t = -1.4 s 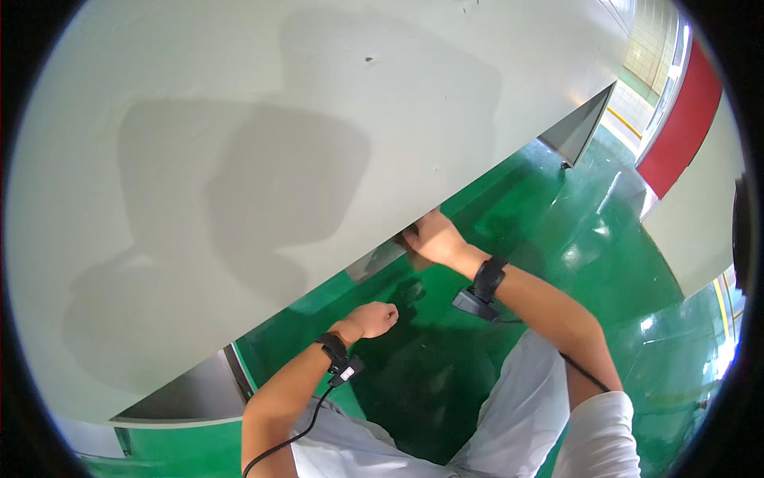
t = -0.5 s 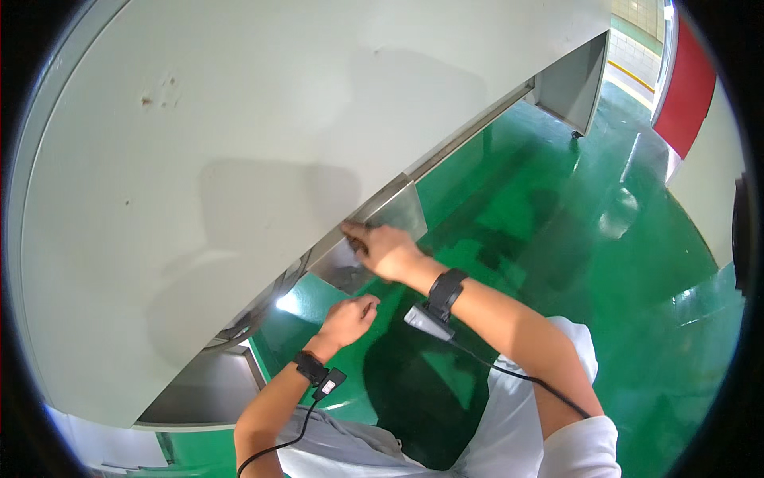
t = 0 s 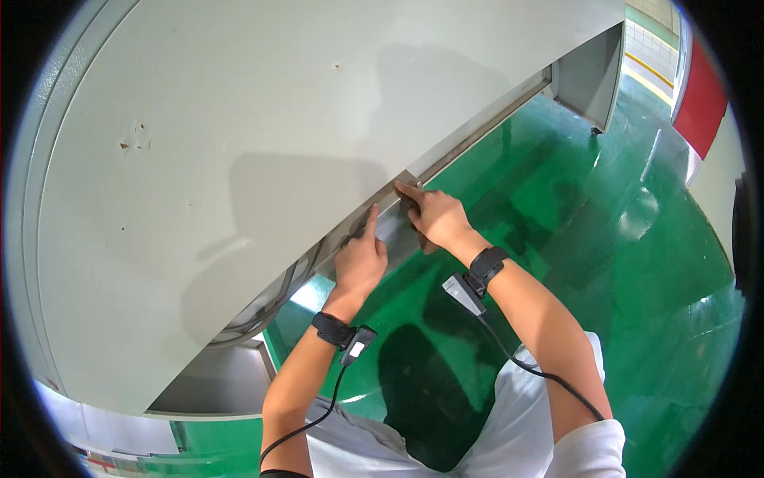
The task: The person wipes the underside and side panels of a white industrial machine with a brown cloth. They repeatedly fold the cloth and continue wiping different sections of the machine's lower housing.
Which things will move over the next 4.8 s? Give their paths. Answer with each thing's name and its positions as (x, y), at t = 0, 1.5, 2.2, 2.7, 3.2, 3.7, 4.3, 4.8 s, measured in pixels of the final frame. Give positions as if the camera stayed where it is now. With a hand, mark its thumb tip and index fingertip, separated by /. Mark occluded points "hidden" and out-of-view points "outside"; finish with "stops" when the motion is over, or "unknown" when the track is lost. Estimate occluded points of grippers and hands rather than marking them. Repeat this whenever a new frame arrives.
brown cloth: (414, 217) (410, 209) (373, 259) (394, 254) (391, 264) (396, 275) (396, 272) (426, 212)
left hand: (378, 243)/(373, 207) (338, 254)/(346, 262) (357, 269)/(370, 269) (396, 275)/(402, 265) (364, 266)/(370, 258) (376, 260)/(373, 260) (380, 270)/(383, 257) (343, 292)/(353, 289)
right hand: (414, 211)/(402, 186) (409, 204)/(402, 172) (370, 246)/(351, 213) (399, 241)/(385, 214) (406, 244)/(414, 228) (395, 268)/(400, 265) (382, 271)/(382, 261) (413, 187)/(416, 178)

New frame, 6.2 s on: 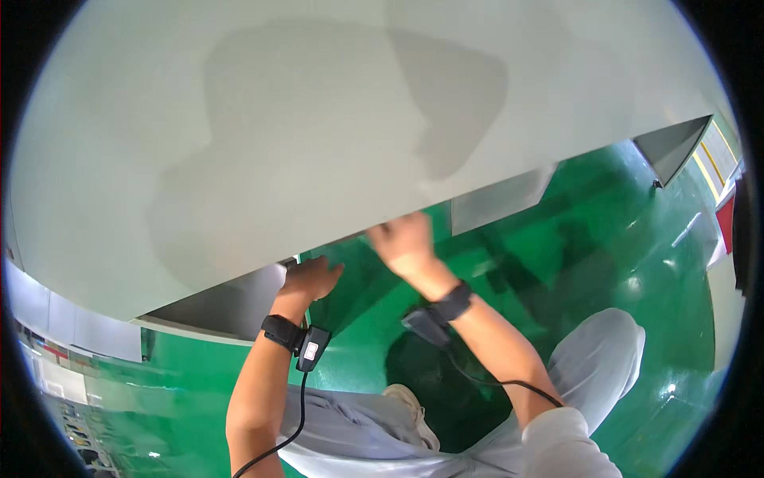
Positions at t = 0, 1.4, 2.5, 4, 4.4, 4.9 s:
brown cloth: hidden (246, 284) (443, 213) (480, 182) (479, 194) (541, 195)
left hand: (339, 265)/(324, 262) (192, 251)/(197, 249) (192, 248)/(190, 232) (187, 261)/(192, 256) (190, 251)/(195, 252) (181, 249)/(187, 251)
right hand: (371, 219)/(373, 197) (243, 251)/(249, 235) (436, 222)/(436, 215) (451, 189)/(480, 185) (446, 203)/(473, 190) (522, 199)/(529, 198)

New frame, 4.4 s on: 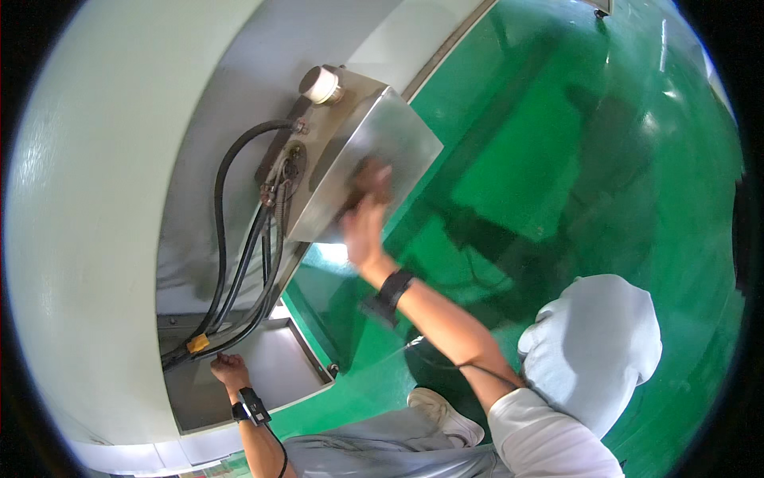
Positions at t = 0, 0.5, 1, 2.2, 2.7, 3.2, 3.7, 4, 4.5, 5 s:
brown cloth: (370, 179) (437, 128) (329, 210) (382, 224) (444, 128) (353, 120) (435, 119) (332, 190) (356, 234) (406, 106)
left hand: (216, 355)/(218, 354) (212, 356)/(216, 356) (222, 338)/(231, 333) (251, 330)/(257, 331) (257, 331)/(263, 330) (256, 327)/(265, 326) (260, 328)/(267, 326) (262, 325)/(273, 326) (272, 313)/(276, 312) (324, 267)/(335, 266)
right hand: (345, 211)/(362, 181) (413, 152)/(430, 140) (311, 247)/(312, 219) (351, 251)/(363, 234) (425, 144)/(442, 135) (356, 163)/(355, 137) (430, 141)/(438, 126) (348, 219)/(335, 201) (372, 253)/(368, 248) (390, 99)/(393, 74)

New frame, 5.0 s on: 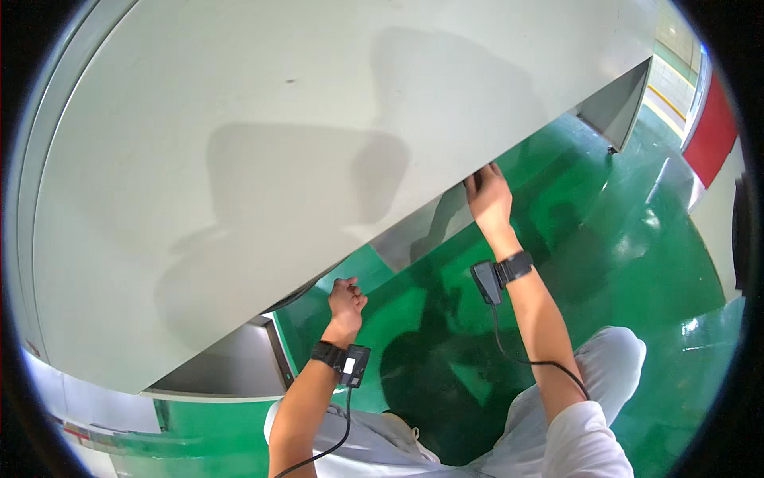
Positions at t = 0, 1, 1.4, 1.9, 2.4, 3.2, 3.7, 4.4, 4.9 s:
brown cloth: (476, 182) hidden hidden hidden hidden hidden hidden hidden (458, 179)
left hand: (342, 279)/(353, 281) (349, 248)/(359, 252) (349, 248)/(359, 250) (342, 249)/(351, 256) (354, 249)/(359, 254) (349, 239)/(358, 247) (357, 237)/(366, 244) (354, 238)/(364, 246) (345, 244)/(354, 247)
right hand: (469, 173)/(476, 158) (429, 205)/(435, 197) (421, 199)/(428, 186) (432, 203)/(442, 190) (454, 196)/(455, 176) (432, 204)/(433, 185) (471, 191)/(471, 181) (466, 200)/(466, 176) (466, 202)/(461, 176)

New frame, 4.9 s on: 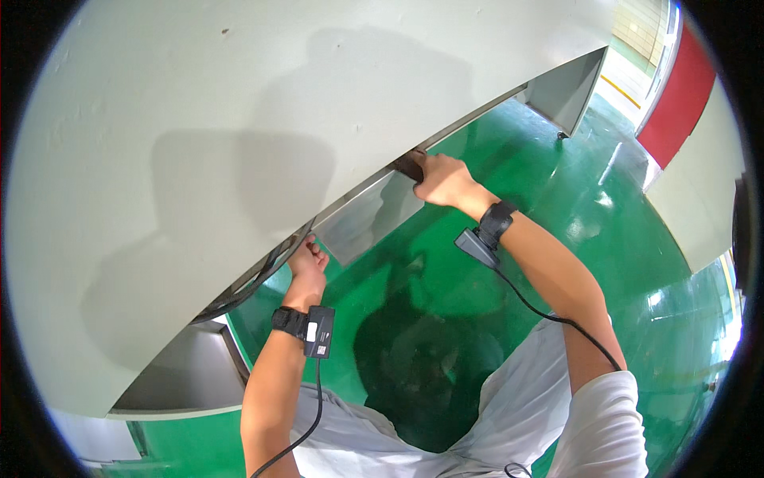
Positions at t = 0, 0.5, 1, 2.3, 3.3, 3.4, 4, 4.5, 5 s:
brown cloth: (411, 165) (364, 212) (344, 234) (329, 249) (355, 228) hidden hidden hidden hidden
left hand: (300, 235)/(309, 238) (304, 243)/(308, 239) (301, 263)/(293, 241) (296, 248)/(303, 242) (291, 246)/(295, 243) (303, 241)/(308, 238) (294, 255)/(299, 255) (292, 254)/(296, 252) (300, 251)/(301, 250)
right hand: (419, 187)/(414, 162) (376, 224)/(378, 210) (349, 239)/(340, 213) (336, 250)/(331, 226) (354, 214)/(352, 195) (365, 196)/(364, 180) (357, 218)/(348, 198) (371, 191)/(375, 173) (368, 185)/(371, 171)

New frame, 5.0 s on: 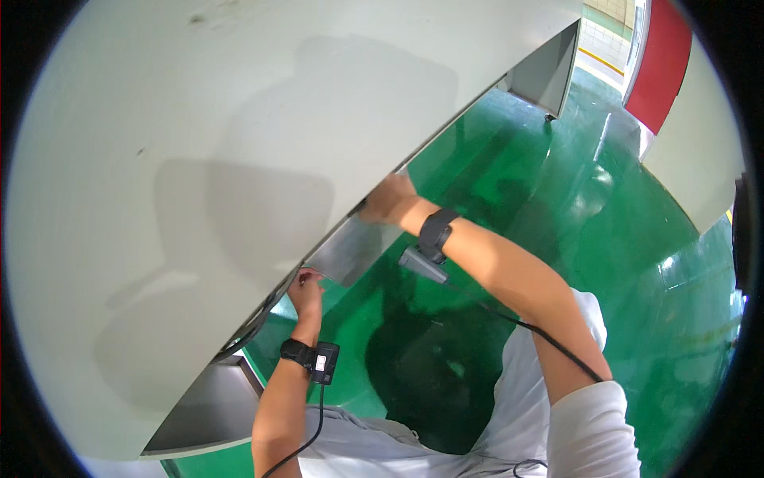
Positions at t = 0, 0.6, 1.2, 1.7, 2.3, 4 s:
brown cloth: hidden hidden (366, 180) (392, 154) hidden (411, 173)
left hand: (315, 275)/(316, 274) (327, 225)/(332, 227) (322, 198)/(313, 179) (326, 194)/(318, 181) (328, 196)/(321, 180) (321, 199)/(322, 183)
right hand: (369, 208)/(370, 192) (338, 196)/(337, 183) (378, 210)/(364, 184) (359, 166)/(356, 161) (345, 164)/(343, 162) (408, 176)/(408, 169)

